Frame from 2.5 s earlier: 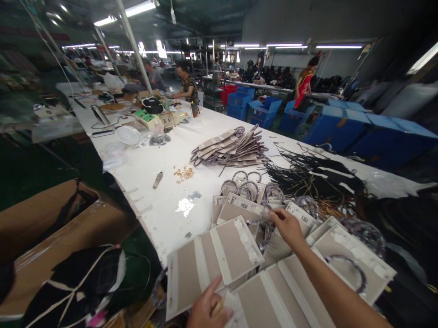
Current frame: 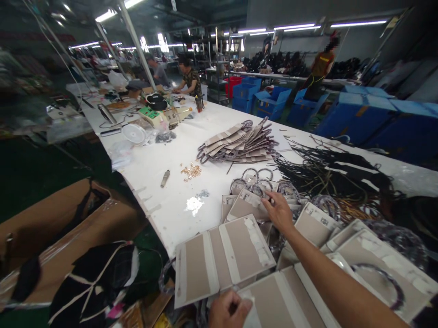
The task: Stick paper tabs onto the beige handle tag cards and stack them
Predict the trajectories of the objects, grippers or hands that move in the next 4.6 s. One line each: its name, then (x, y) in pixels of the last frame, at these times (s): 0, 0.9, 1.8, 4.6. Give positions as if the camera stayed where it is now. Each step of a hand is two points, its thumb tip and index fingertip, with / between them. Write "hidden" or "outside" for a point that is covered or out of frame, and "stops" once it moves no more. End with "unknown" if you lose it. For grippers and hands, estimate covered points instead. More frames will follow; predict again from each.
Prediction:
strip of cream paper tape: (236, 308) outside (237, 288) (376, 318)
left hand: (246, 292)/(235, 312) outside (244, 282)/(247, 290) (391, 320)/(359, 313)
right hand: (264, 200)/(262, 195) outside/(273, 306) (248, 202)/(247, 205) outside

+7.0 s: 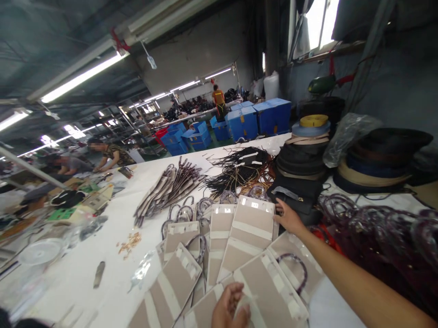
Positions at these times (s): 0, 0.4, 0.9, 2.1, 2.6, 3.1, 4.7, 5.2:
strip of cream paper tape: hidden (244, 307) (243, 303) (244, 290) (244, 290) (243, 291) hidden hidden
right hand: (274, 215)/(274, 199) (252, 296)/(247, 289) (253, 294)/(249, 299) (254, 200)/(255, 203) (258, 199)/(260, 197) (262, 207)/(261, 199) (243, 197)/(243, 200) (246, 196)/(247, 194)

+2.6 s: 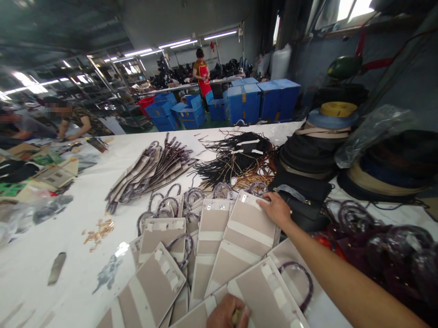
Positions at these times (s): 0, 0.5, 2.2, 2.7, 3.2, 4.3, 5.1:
strip of cream paper tape: (240, 324) outside hidden hidden outside outside outside
beige handle card with tape stripes: (244, 240) (244, 240) (244, 240) (244, 240) (245, 242) (285, 267) (294, 287)
right hand: (260, 200)/(262, 198) (268, 215)/(267, 203) (243, 198)/(243, 201) (245, 195)/(246, 192) (255, 203)/(251, 198) (327, 258)/(319, 248) outside

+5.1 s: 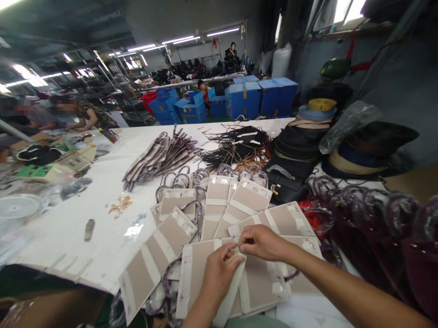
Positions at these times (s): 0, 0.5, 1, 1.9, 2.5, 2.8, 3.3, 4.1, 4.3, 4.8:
strip of cream paper tape: (238, 256) (242, 246) (242, 243) (240, 246) (239, 255) (239, 255) (240, 252) (235, 251) stops
left hand: (241, 258)/(239, 246) (243, 248)/(247, 249) (244, 241)/(247, 247) (240, 248)/(242, 236) (242, 249)/(240, 255) (241, 256)/(240, 256) (238, 253)/(241, 260) (239, 247)/(239, 254) (239, 250)/(239, 253) (238, 255)/(234, 239)
right hand: (243, 249)/(241, 254) (252, 243)/(251, 244) (263, 198)/(263, 202) (266, 190)/(266, 191) (260, 210)/(258, 206) (244, 249)/(245, 252) (246, 251)/(245, 252) (254, 187)/(255, 187) (256, 186)/(257, 183) (261, 192)/(261, 183)

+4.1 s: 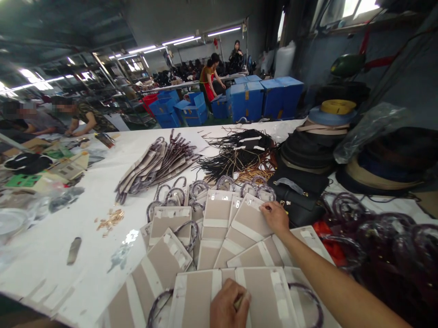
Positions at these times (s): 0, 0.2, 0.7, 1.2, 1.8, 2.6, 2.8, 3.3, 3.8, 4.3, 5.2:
strip of cream paper tape: (240, 300) (243, 300) (241, 309) outside (236, 322) (232, 302) (231, 307) outside outside (220, 324) (230, 302)
beige handle card with tape stripes: (245, 229) (245, 229) (245, 229) (245, 229) (245, 229) (245, 229) (245, 229) (249, 236) (260, 248) (289, 252) (289, 252)
left hand: (246, 294)/(245, 304) (245, 299)/(245, 303) (245, 316)/(239, 285) (242, 327)/outside (245, 317)/(243, 326) (239, 297)/(236, 306) (239, 301)/(234, 310) (244, 323)/outside outside (224, 317)/(223, 324) (234, 309)/(238, 297)
right hand: (262, 207)/(263, 207) (264, 206)/(265, 201) (271, 214)/(270, 202) outside (258, 218)/(256, 222) (250, 203)/(255, 195) (251, 208)/(254, 201) (258, 210)/(257, 209) (288, 236)/(284, 238) (257, 293)/(252, 277) (239, 297)/(236, 295)

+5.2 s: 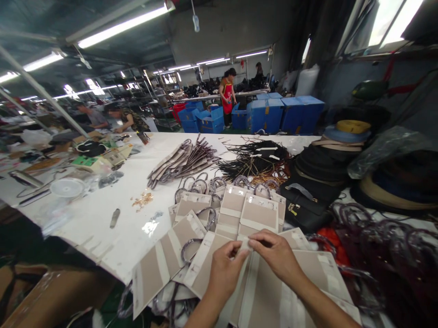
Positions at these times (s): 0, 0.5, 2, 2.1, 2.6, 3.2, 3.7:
strip of cream paper tape: (244, 246) (250, 244) (254, 256) (257, 255) (255, 268) (248, 260) (247, 262)
left hand: (246, 251)/(249, 246) (247, 246)/(252, 251) (256, 260)/(255, 255) (257, 262)/(257, 261) (255, 266)/(257, 273) (249, 258)/(250, 263) (245, 268)/(249, 261)
right hand: (250, 242)/(248, 243) (252, 241)/(252, 244) (268, 226)/(263, 222) (261, 246)/(256, 242) (262, 240)/(260, 243) (262, 199)/(262, 199) (266, 206)/(264, 195)

